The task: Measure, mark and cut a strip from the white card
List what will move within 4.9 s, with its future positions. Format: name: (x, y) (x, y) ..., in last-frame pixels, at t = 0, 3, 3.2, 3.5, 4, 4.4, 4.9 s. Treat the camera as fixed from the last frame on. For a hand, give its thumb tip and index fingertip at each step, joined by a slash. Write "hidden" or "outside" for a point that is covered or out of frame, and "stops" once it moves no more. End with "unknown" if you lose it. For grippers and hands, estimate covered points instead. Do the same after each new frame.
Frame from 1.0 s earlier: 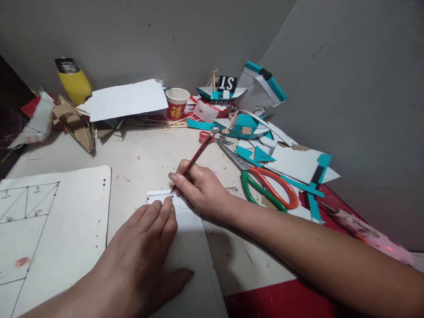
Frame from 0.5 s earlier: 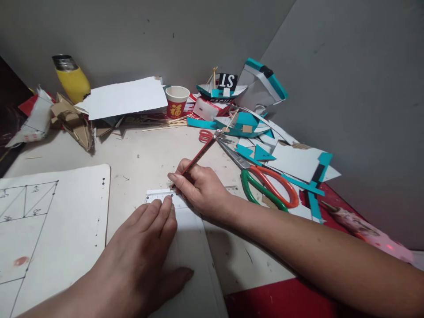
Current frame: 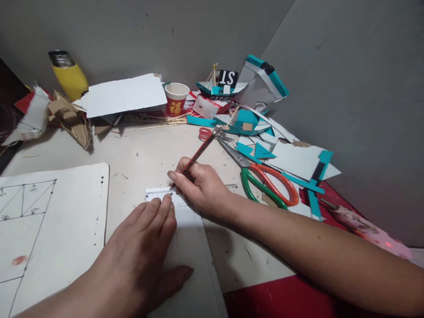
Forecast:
red and black pencil: (195, 157) hidden (189, 254) (210, 249) (225, 230) (222, 231) (220, 231)
clear plastic ruler: (181, 198) hidden (136, 198) (78, 232) outside outside outside
left hand: (180, 261)/(175, 210) (172, 259)/(172, 224) (143, 226)/(157, 231) (54, 202)/(72, 177) outside outside (3, 243)/(5, 216)

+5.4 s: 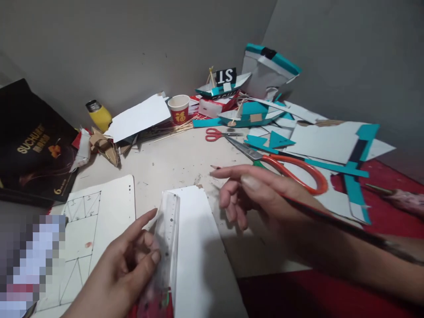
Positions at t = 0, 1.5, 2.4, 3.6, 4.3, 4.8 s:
red and black pencil: (318, 216) (264, 215) (288, 188) (229, 206) stops
clear plastic ruler: (163, 252) (177, 249) (178, 255) stops
left hand: (159, 245)/(150, 213) (176, 233)/(160, 201) (180, 237)/(165, 200) stops
right hand: (232, 173)/(209, 176) (219, 192)/(203, 194) (208, 190)/(194, 202) (197, 213)/(200, 218) stops

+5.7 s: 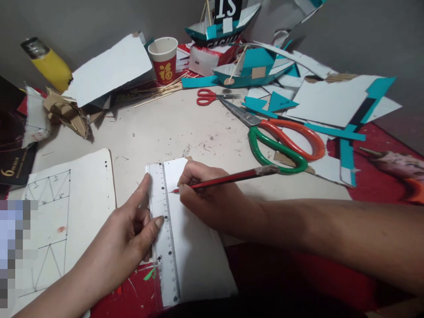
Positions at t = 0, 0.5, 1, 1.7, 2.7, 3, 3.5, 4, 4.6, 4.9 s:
red and black pencil: (223, 180) (250, 175) (376, 123) (264, 158) (266, 154) (261, 161) (260, 165) (254, 168) (253, 172) (253, 172)
clear plastic ruler: (163, 232) (160, 234) (148, 231) (193, 227) (197, 222) (198, 226) stops
left hand: (164, 215)/(149, 176) (159, 211)/(142, 174) (143, 206)/(122, 168) (194, 203)/(175, 173) (204, 206)/(176, 175) (204, 206)/(178, 174) (199, 208)/(181, 174) stops
right hand: (186, 189)/(189, 195) (187, 158)/(176, 165) (224, 141)/(208, 152) (207, 164)/(208, 163) (212, 160)/(216, 166) (211, 173)/(216, 176) (214, 182)/(217, 184) (210, 185)/(214, 185) stops

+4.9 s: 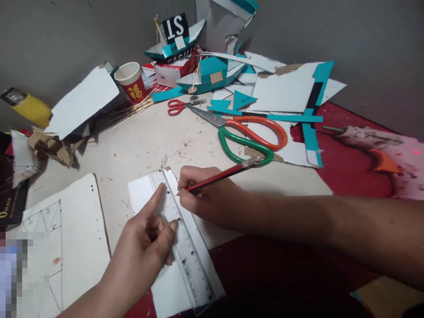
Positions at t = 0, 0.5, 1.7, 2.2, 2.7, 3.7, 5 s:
red and black pencil: (220, 176) (220, 178) (264, 172) (244, 189) (241, 182) (190, 166) (184, 174)
clear plastic ruler: (181, 236) (181, 236) (107, 220) (115, 249) (133, 260) (134, 248) (135, 255)
left hand: (179, 217)/(163, 187) (180, 217)/(164, 187) (100, 216)/(100, 179) (114, 228)/(107, 232) (128, 239)/(113, 207) (133, 228)/(117, 203) (131, 233)/(116, 199)
right hand: (186, 195)/(188, 195) (185, 194)/(187, 194) (192, 155)/(181, 166) (182, 174)/(174, 174) (177, 177)/(169, 175) (141, 184)/(136, 183) (143, 201)/(144, 201)

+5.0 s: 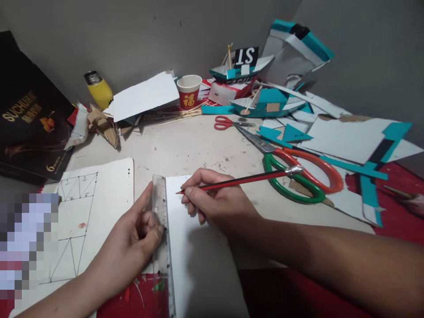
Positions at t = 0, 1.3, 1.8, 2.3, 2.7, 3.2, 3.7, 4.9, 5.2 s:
red and black pencil: (238, 181) (258, 175) (251, 176) (231, 183) (220, 191) (217, 195) (216, 196) stops
right hand: (186, 194)/(186, 194) (199, 175)/(196, 181) (194, 177)/(191, 180) (185, 197)/(182, 197) (181, 205)/(184, 208) (179, 206)/(180, 210) stops

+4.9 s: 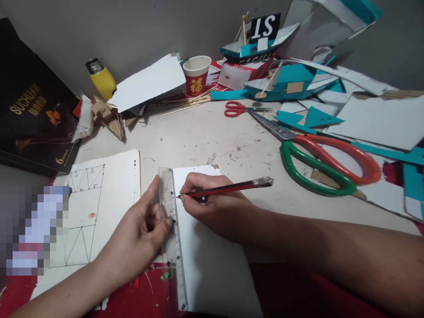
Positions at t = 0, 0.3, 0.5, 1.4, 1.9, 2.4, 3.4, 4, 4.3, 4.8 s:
red and black pencil: (225, 189) (226, 189) (225, 189) (225, 190) (252, 176) (259, 171) (375, 145) (346, 248) (308, 243) (314, 247)
clear plastic ruler: (172, 236) (172, 238) (171, 238) (171, 237) (171, 239) (154, 224) (196, 187) (208, 202) (206, 203) (209, 206)
left hand: (175, 213)/(160, 176) (174, 214)/(160, 177) (174, 214)/(160, 176) (173, 217)/(160, 177) (173, 215)/(158, 177) (151, 206)/(157, 187) (165, 198)/(169, 180) (164, 205)/(174, 203) (157, 211)/(173, 199) (165, 218)/(176, 202)
right hand: (186, 198)/(189, 203) (186, 198)/(190, 203) (186, 198)/(187, 203) (186, 199)/(188, 203) (187, 183)/(184, 186) (197, 155)/(191, 133) (238, 163)/(245, 161) (253, 201)/(248, 203) (264, 205)/(241, 208) (267, 215)/(244, 204)

